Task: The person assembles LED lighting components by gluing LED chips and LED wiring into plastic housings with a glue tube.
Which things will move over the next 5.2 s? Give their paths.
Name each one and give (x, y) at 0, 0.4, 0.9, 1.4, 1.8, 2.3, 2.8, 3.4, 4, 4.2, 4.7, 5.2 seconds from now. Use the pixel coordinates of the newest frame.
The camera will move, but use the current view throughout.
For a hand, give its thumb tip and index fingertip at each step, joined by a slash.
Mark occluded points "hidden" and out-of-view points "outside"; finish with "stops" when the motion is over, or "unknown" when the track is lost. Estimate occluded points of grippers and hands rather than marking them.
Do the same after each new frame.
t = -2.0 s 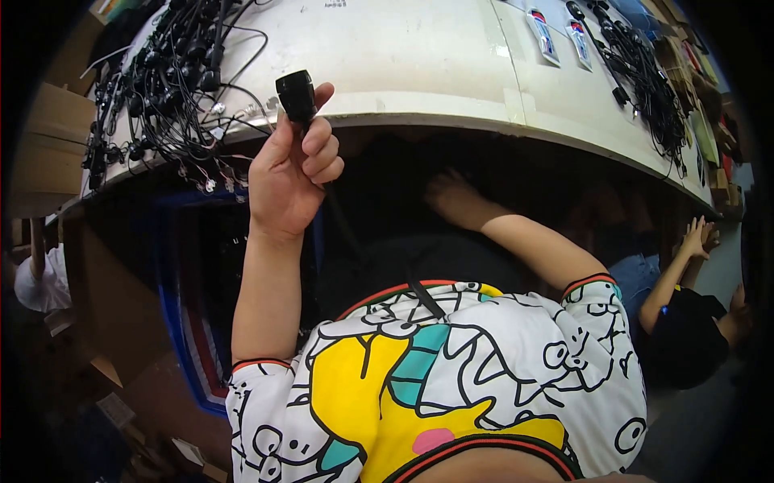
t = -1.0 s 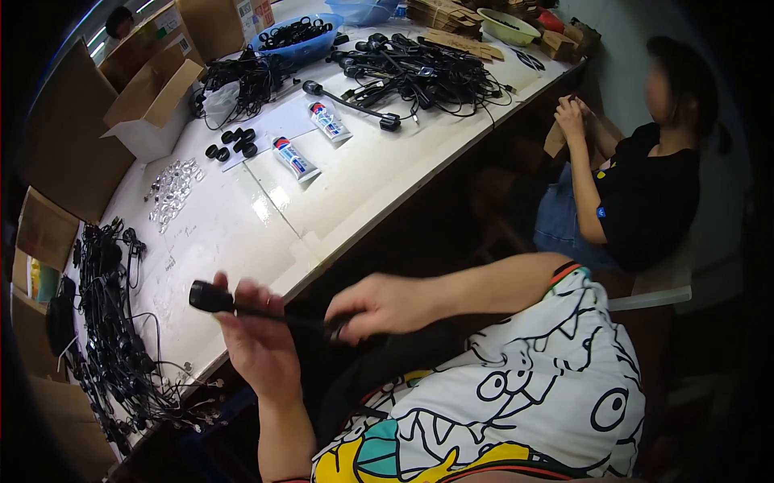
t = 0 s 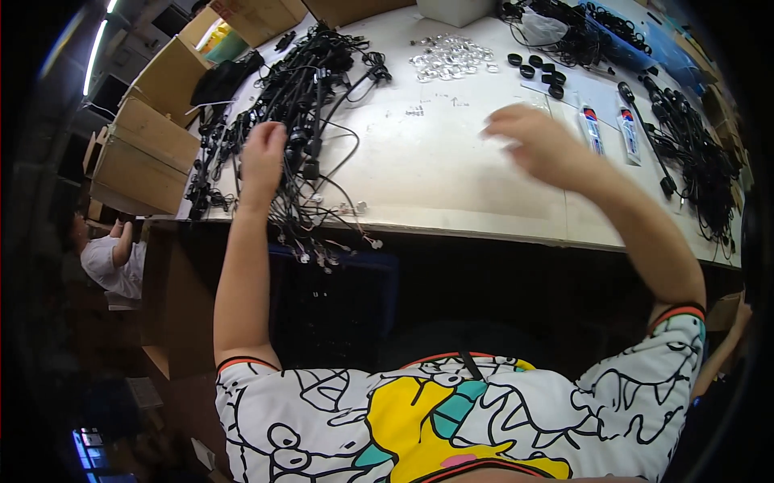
black gooseneck lamp with cable: (318, 121) (316, 108) (169, 86) (81, 144) (130, 128) (251, 101) hidden hidden hidden hidden hidden hidden
black gooseneck lamp with cable: hidden hidden hidden hidden hidden hidden (261, 100) (176, 62) (214, 179) (382, 212) (384, 277) (446, 295)
left hand: (279, 129)/(281, 126) (311, 135)/(305, 134) (184, 97)/(189, 100) (97, 151)/(101, 140) (139, 146)/(145, 137) (253, 98)/(260, 98) (252, 113)/(251, 108) (151, 85)/(166, 84) (200, 107)/(248, 119) (239, 173)/(275, 188) (266, 264)/(327, 220) (317, 253)/(371, 194)
right hand: (515, 148)/(490, 133) (440, 162)/(428, 162) (441, 164)/(428, 163) (444, 147)/(432, 146) (446, 153)/(437, 153) (451, 156)/(441, 156) (454, 163)/(438, 159) (452, 145)/(438, 142) (559, 248)/(561, 146) (473, 272)/(477, 232) (455, 313)/(454, 330) (504, 321)/(506, 340)

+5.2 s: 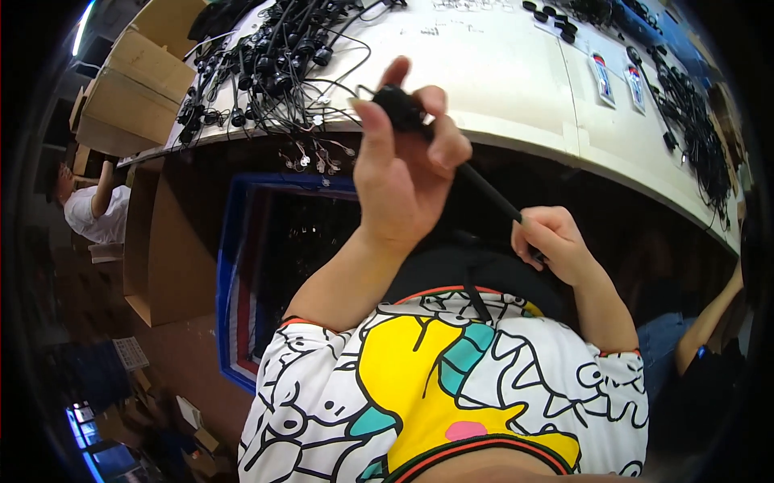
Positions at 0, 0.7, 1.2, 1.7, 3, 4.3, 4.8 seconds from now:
black gooseneck lamp with cable: (472, 179) (407, 124) (483, 192) (499, 180) (516, 216) (523, 187) (500, 195)
left hand: (338, 103)/(401, 58) (299, 60)/(346, 22) (486, 172)/(495, 148) (440, 181)/(431, 146) (468, 199)/(467, 198) (477, 191)/(478, 191) (473, 177)/(474, 180)
right hand: (523, 228)/(523, 253) (540, 245)/(540, 243) (496, 168)/(485, 144) (486, 182)/(484, 183) (500, 192)/(494, 207) (508, 191)/(506, 182) (497, 199)/(496, 190)

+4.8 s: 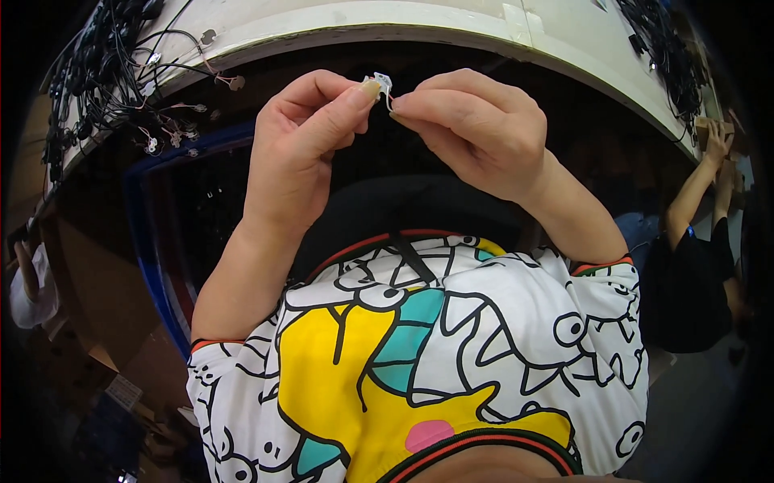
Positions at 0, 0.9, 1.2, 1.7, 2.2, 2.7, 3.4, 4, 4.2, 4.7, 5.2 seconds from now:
black gooseneck lamp with cable: (417, 115) (424, 103) (363, 81) (278, 81) (319, 110) (347, 140) (347, 156) (349, 138) (351, 131) (379, 124) (351, 115)
white glue tube: outside outside outside outside (536, 0) (466, 158) (451, 174) (485, 160) (497, 149) (519, 148) outside
left hand: (364, 96)/(370, 99) (394, 150)/(378, 86) (348, 92)/(363, 58) (322, 70)/(317, 62) (368, 114)/(348, 108) (384, 160)/(377, 143) (382, 176)/(379, 158) (390, 156)/(383, 137) (399, 149)/(387, 131) (422, 149)/(414, 127) (392, 135)/(369, 56)
right hand: (412, 120)/(409, 108) (401, 60)/(389, 66) (443, 82)/(439, 72) outside outside (413, 145)/(442, 163) (382, 162)/(407, 176) (409, 135)/(415, 150) (427, 122)/(427, 143) (451, 122)/(447, 138) outside

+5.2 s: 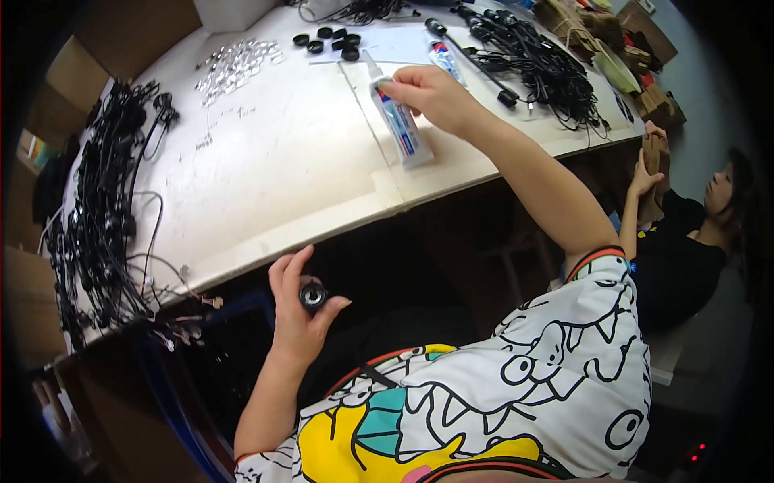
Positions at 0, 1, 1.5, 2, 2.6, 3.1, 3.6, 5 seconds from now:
black gooseneck lamp with cable: (313, 297) (305, 321) (302, 309) (337, 304) (330, 295) (301, 268) (285, 265) (267, 274)
white glue tube: (398, 118) (410, 80) stops
left hand: (347, 301)/(309, 249) (294, 345)/(264, 264) (296, 348)/(268, 257) (348, 363)/(312, 263) (349, 308)/(344, 294) (325, 272)/(310, 249) (309, 266)/(295, 245) (276, 285)/(283, 248)
right hand: (382, 88)/(390, 105) (351, 349)/(323, 333) (351, 336)/(350, 332) (355, 320)/(346, 315) (356, 304)/(321, 278) (326, 273)/(316, 245) (300, 274)/(282, 234) (289, 138)/(292, 126)

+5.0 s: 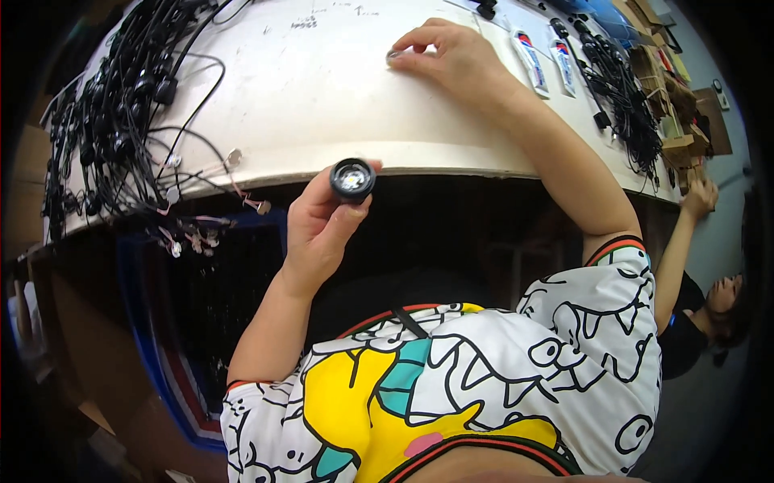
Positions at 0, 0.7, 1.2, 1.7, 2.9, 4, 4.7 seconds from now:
black gooseneck lamp with cable: (348, 188) (372, 188) (368, 198) (372, 185) (391, 210) (361, 203) (307, 200)
small clear lens: (394, 54) (384, 179) (373, 190) (383, 176) hidden hidden hidden
black plastic ring cap: (485, 12) (483, 13) (483, 13) (413, 149) (423, 192) (379, 180) (271, 152)
left hand: (360, 204)/(372, 167) (383, 202)/(386, 183) (381, 211)/(384, 183) (383, 201)/(382, 175) (409, 221)/(406, 196) (382, 209)/(375, 186) (274, 176)/(298, 151)
right hand: (400, 61)/(404, 51) (405, 188)/(381, 167) (488, 18)/(493, 13) (438, 163)/(435, 156) (440, 218)/(423, 177) (387, 201)/(407, 177) (363, 217)/(362, 219)

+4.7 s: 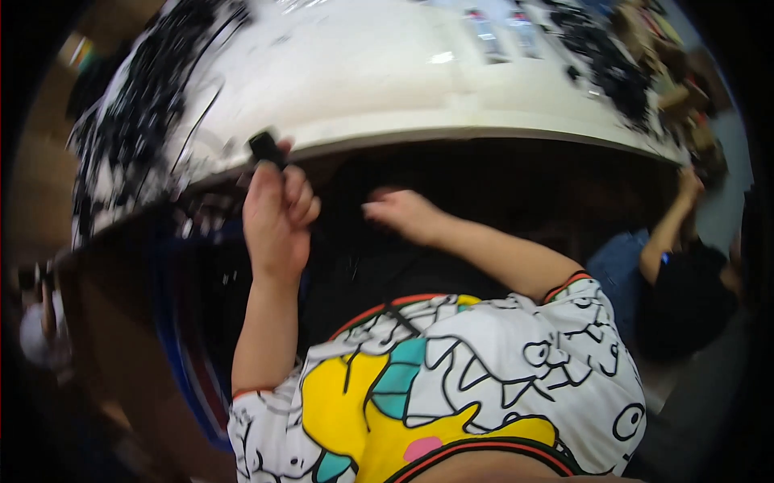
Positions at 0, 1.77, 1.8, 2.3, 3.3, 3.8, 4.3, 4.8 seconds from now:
black gooseneck lamp with cable: hidden (139, 93) (141, 94) hidden (395, 297) (446, 289) (371, 295) (311, 336)
left hand: (264, 164)/(289, 143) (138, 115)/(127, 121) (146, 113)/(132, 121) (60, 122)/(70, 116) (146, 156)/(141, 132) (141, 170)/(150, 159) (66, 136)/(71, 129) unknown
right hand: (365, 212)/(366, 216) (334, 48)/(297, 33) (310, 57)/(275, 48) (315, 43)/(296, 27) (454, 242)/(454, 219) (491, 238)/(494, 209) (424, 241)/(419, 224) (402, 267)/(401, 251)

